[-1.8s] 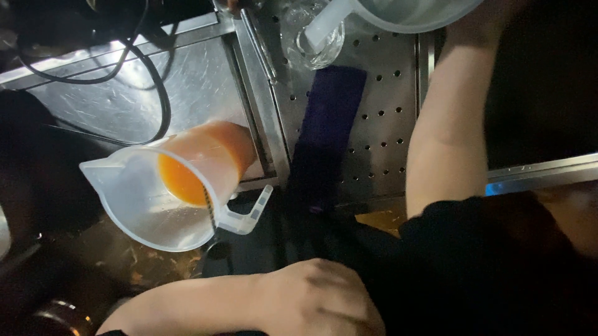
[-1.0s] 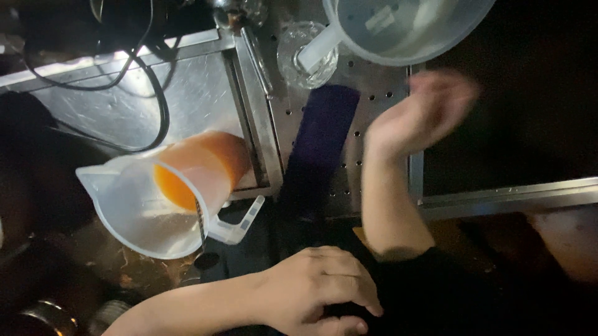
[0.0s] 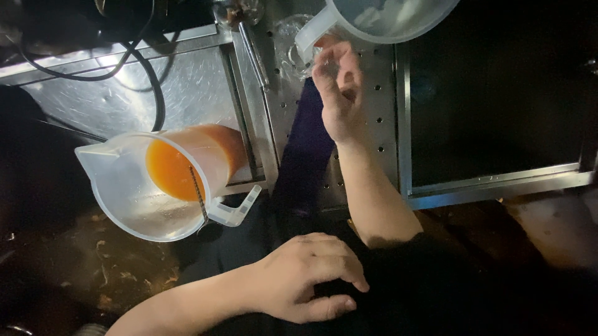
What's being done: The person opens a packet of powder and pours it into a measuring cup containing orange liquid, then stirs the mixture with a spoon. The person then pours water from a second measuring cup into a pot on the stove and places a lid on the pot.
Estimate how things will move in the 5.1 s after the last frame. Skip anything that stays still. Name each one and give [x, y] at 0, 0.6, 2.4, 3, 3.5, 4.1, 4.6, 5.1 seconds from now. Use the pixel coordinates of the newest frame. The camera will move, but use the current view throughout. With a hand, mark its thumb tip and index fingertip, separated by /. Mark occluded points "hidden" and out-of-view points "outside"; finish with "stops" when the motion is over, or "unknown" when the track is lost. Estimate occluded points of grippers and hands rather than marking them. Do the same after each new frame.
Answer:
clear plastic measuring jug: [388, 15] [406, 25] [380, 199] [258, 190] [116, 217] [73, 206] [82, 207] [109, 196]
left hand: [353, 304]/[364, 290] [357, 311]/[368, 296] outside outside outside outside outside outside
right hand: [316, 71]/[322, 42] [386, 75]/[372, 88] [408, 267]/[411, 259] [291, 210]/[287, 223] [128, 290]/[141, 268] [68, 263]/[88, 266] [73, 265]/[89, 272] [102, 251]/[121, 260]

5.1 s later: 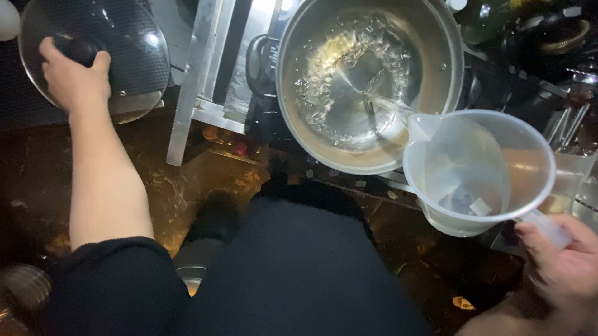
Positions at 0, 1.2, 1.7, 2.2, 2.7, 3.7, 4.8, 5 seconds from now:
clear plastic measuring jug: [475, 171] [496, 144] [489, 136] [535, 125] [546, 106] [547, 157] [490, 152] [490, 152]
glass pot lid with black knob: [92, 54] [100, 45] stops
left hand: [100, 54]/[54, 42] [308, 141]/[284, 114] [294, 162]/[295, 153] [310, 161]/[313, 151] [313, 157]/[313, 152] [295, 172]/[289, 159] [193, 108]/[176, 94] [130, 57]/[102, 33]
right hand: [521, 221]/[528, 234] [509, 169]/[558, 186] [486, 166]/[548, 177] [488, 157]/[557, 178] [505, 159]/[517, 188] [529, 223]/[538, 247] [244, 201]/[242, 189] [179, 204]/[171, 181]

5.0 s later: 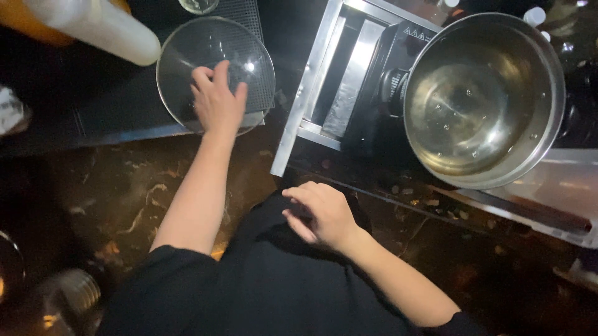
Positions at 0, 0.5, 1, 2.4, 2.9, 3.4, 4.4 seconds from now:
clear plastic measuring jug: [556, 185] [556, 185] [556, 185] [556, 185] outside [235, 250] outside
measuring jug with orange liquid: outside outside outside outside [555, 235] [405, 263] [26, 62]
twisted metal bar spoon: outside outside outside outside outside [424, 303] [62, 93]
glass pot lid with black knob: [215, 77] [213, 85] [428, 126] [464, 98] [464, 98] [464, 98] hidden
left hand: [241, 89]/[226, 70] [214, 78]/[197, 82] [439, 137]/[421, 115] [582, 265]/[560, 235] [544, 324]/[509, 316] [222, 315]/[232, 311] [24, 138]/[54, 140]
right hand: [288, 215]/[285, 194] [282, 176]/[281, 164] [397, 229]/[396, 233] outside unknown

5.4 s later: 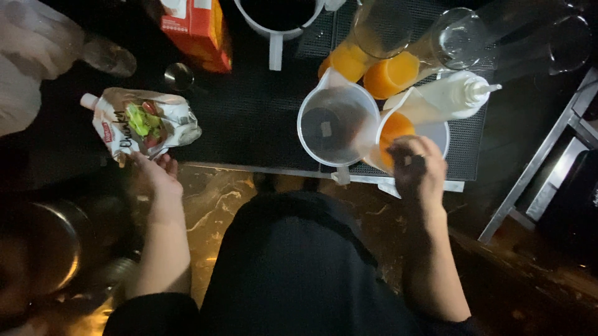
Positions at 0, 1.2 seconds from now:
twisted metal bar spoon: [404, 154] [399, 166]
white printed spout pouch: [145, 124] [170, 131]
left hand: [131, 152]/[143, 155] [331, 156]/[337, 154]
right hand: [390, 146]/[396, 148] [418, 167]/[427, 162]

